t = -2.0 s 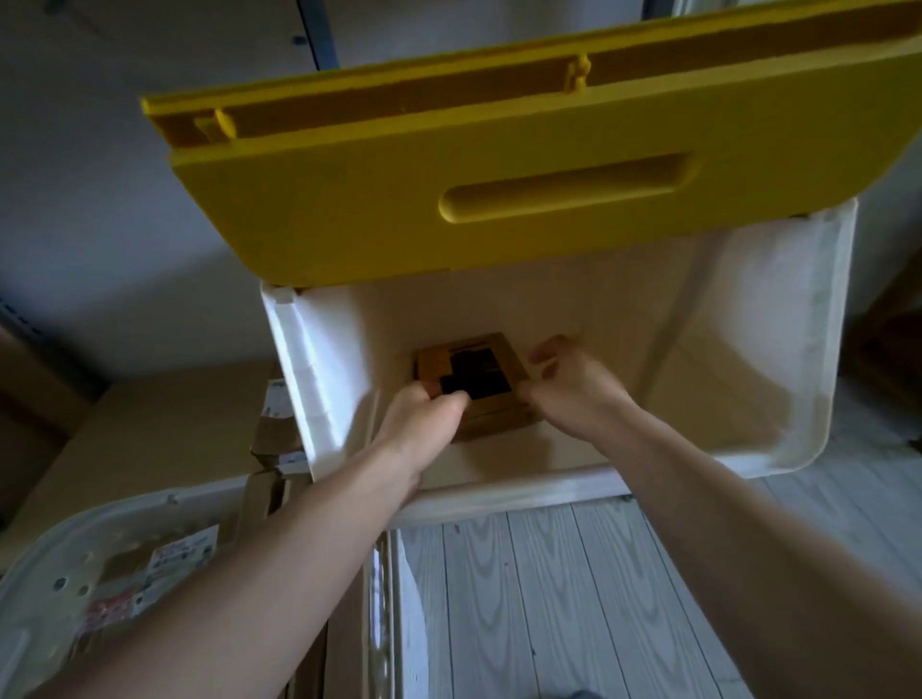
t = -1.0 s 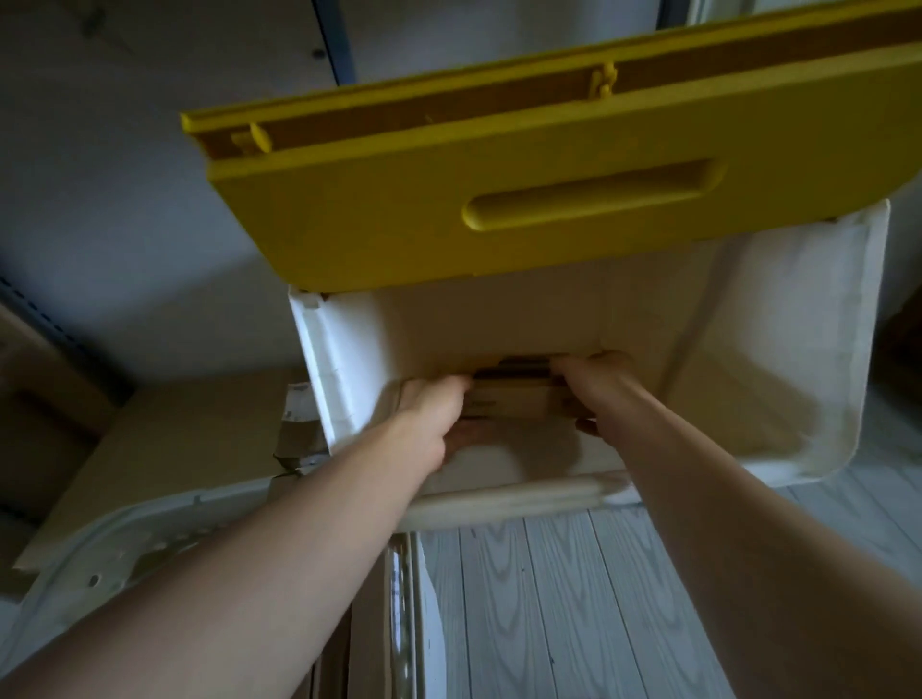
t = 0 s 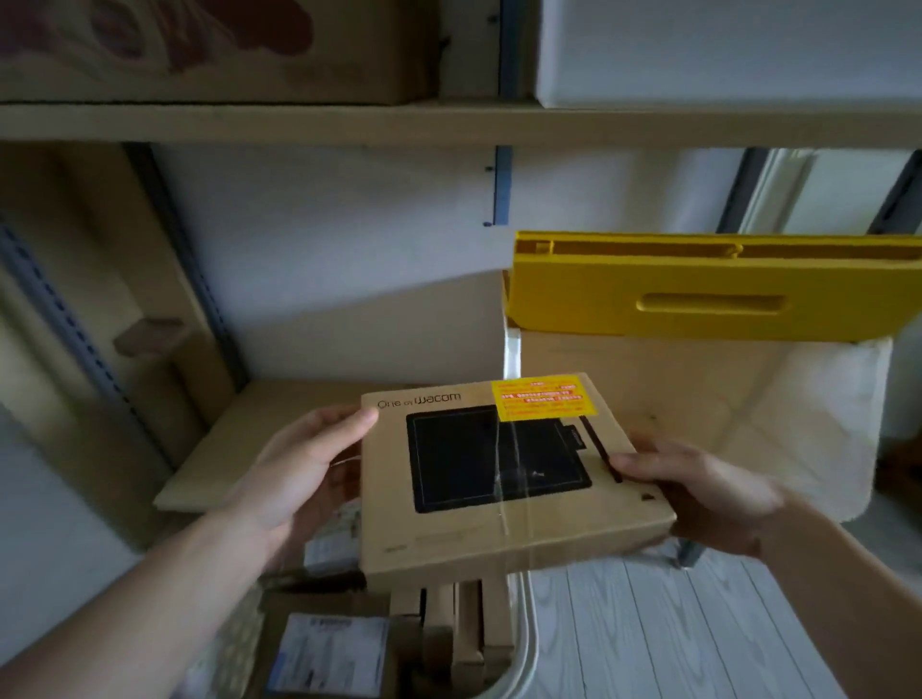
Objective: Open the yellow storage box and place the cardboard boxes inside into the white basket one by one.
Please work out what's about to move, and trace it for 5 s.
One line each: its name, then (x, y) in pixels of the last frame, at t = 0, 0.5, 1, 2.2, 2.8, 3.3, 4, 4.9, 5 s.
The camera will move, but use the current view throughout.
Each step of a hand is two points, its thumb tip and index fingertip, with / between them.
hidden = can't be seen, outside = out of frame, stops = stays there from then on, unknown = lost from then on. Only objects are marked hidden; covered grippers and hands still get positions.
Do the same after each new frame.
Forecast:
flat brown Wacom box: (507, 476) (361, 386) (332, 381) (341, 363) (321, 414) (334, 404) (321, 360) stops
left hand: (378, 414)/(383, 419) (226, 386)/(243, 355) (218, 407)/(195, 369) (317, 401)/(333, 355) (250, 363)/(327, 369) (230, 366)/(258, 357) (230, 371)/(221, 342) (263, 388)/(247, 385) (266, 389)/(246, 370)
right hand: (616, 476)/(568, 461) (471, 358)/(436, 374) (440, 338)/(401, 355) (325, 408)/(317, 403) (363, 369)/(353, 391) (428, 351)/(420, 344) (404, 346)/(419, 319) (384, 375)/(390, 324) (382, 374)/(390, 324)

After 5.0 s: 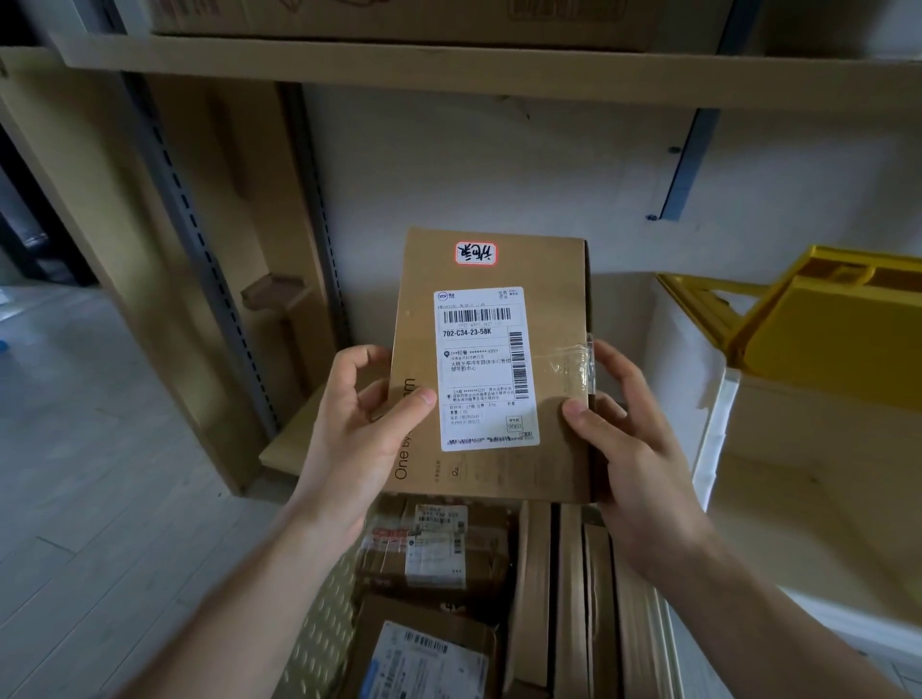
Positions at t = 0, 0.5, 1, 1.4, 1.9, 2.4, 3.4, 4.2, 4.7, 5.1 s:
flat brown Wacom box: (493, 365) (490, 370) (474, 371) (420, 478) (409, 588) (404, 641) (407, 629) (412, 635) stops
left hand: (431, 395)/(407, 365) (433, 404)/(405, 338) (408, 391)/(381, 345) (340, 380)/(299, 334) (343, 522)/(342, 506) (323, 580)/(310, 609) (353, 578)/(369, 487) (416, 504)/(409, 455) (466, 444)/(464, 416) (491, 425)/(487, 416)
right hand: (567, 401)/(584, 340) (566, 405)/(581, 342) (546, 402)/(557, 345) (489, 478)/(479, 430) (469, 549)/(432, 500) (454, 564)/(416, 536) (410, 622)/(408, 522) (435, 566)/(434, 482) (508, 480)/(522, 425) (510, 446)/(535, 416)

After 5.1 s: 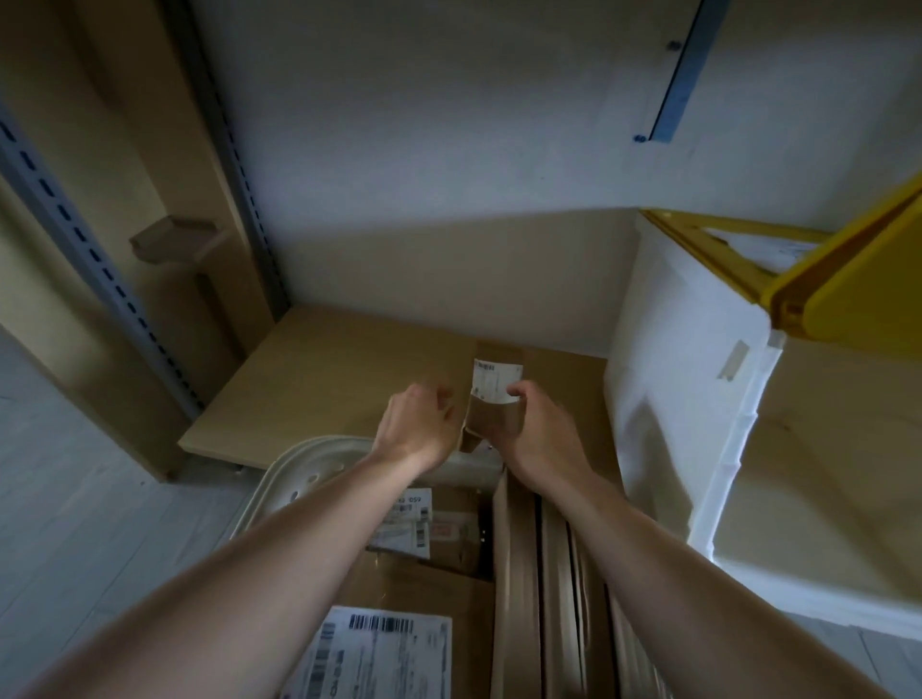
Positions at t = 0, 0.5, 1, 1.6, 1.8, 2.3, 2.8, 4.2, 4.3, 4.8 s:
small taped cardboard box: (496, 395) (494, 395) (475, 362) (470, 328) (464, 343) (486, 352) (488, 356) (466, 341) (468, 346) (465, 358)
left hand: (457, 399)/(452, 386) (477, 406)/(469, 423) (456, 387)/(468, 376) (452, 385)/(440, 373) (462, 418)/(446, 411) (458, 432)/(443, 414) (400, 390)/(432, 350) (350, 345)/(321, 291) (350, 346)/(324, 293) (338, 343)/(333, 291)
right hand: (480, 422)/(508, 383) (495, 423)/(507, 418) (491, 389)/(494, 370) (509, 391)/(517, 355) (509, 393)/(537, 369) (516, 402)/(541, 384) (543, 369)/(522, 392) (613, 336)/(581, 345) (614, 341)/(576, 342) (593, 356)/(563, 337)

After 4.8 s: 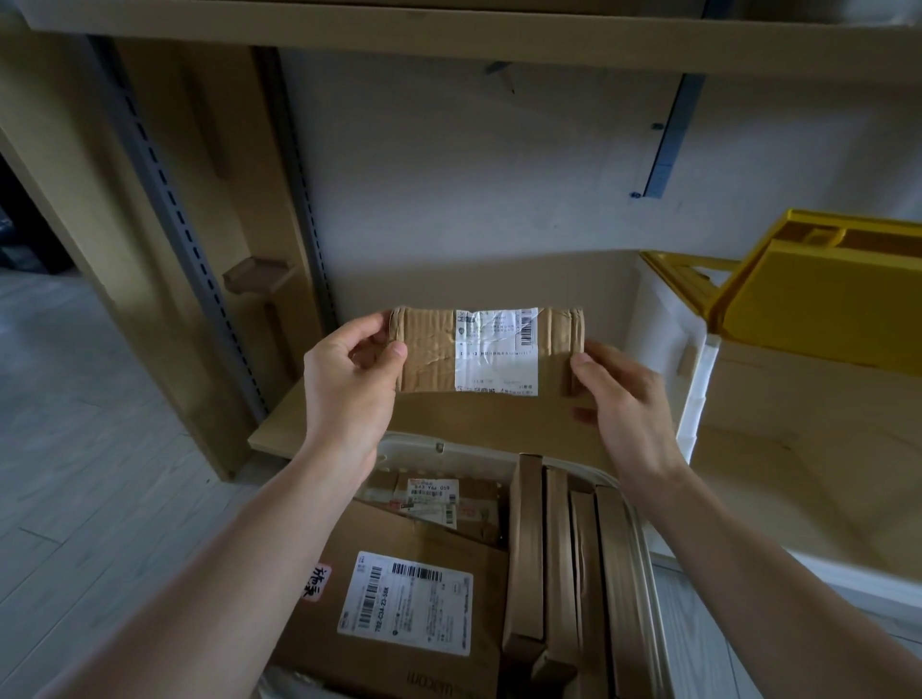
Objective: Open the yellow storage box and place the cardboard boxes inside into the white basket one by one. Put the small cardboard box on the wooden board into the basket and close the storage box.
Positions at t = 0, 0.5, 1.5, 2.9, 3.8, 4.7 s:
small taped cardboard box: (487, 350) (486, 317) (440, 448) (434, 464) stops
yellow storage box lid: (833, 294) (833, 294) (833, 294) (833, 294) outside outside
left hand: (399, 339)/(397, 304) (405, 328)/(399, 316) (379, 411)/(386, 414) (662, 390)/(675, 381) (721, 306)/(749, 319) (675, 397)/(686, 399)
right hand: (580, 353)/(559, 339) (577, 342)/(570, 334) (499, 442)/(499, 461) (720, 418)/(731, 371) outside outside

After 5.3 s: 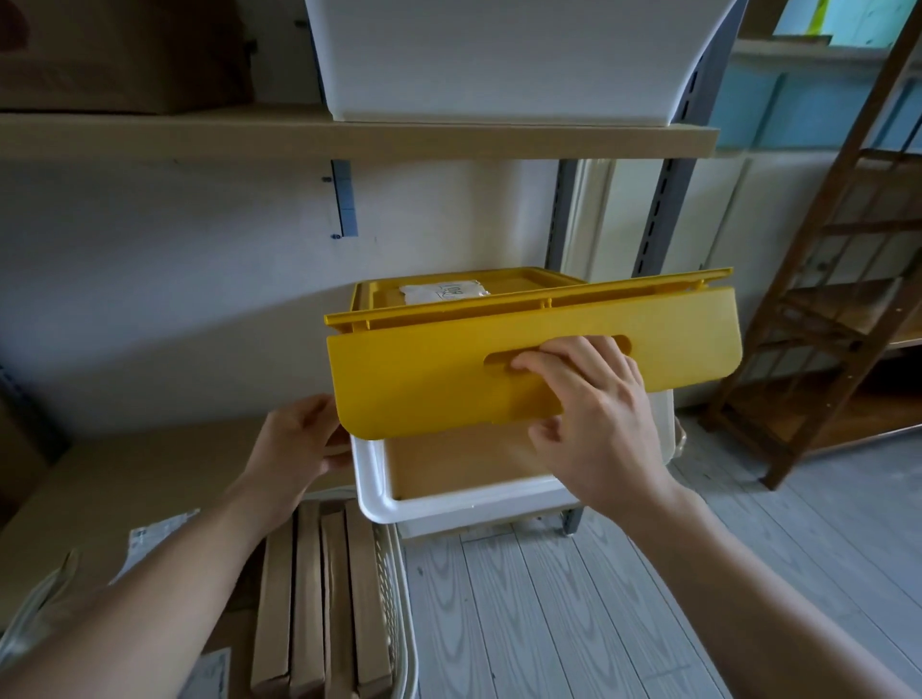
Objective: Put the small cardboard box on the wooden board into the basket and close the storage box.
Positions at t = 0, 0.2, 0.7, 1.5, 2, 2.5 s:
yellow storage box lid: (539, 353) (545, 365) (530, 416) (514, 412) stops
right hand: (552, 410)/(522, 362) (556, 417)/(526, 368) (563, 516)/(519, 464) (537, 505)/(500, 466) (519, 501)/(496, 466) (503, 410)/(539, 416)

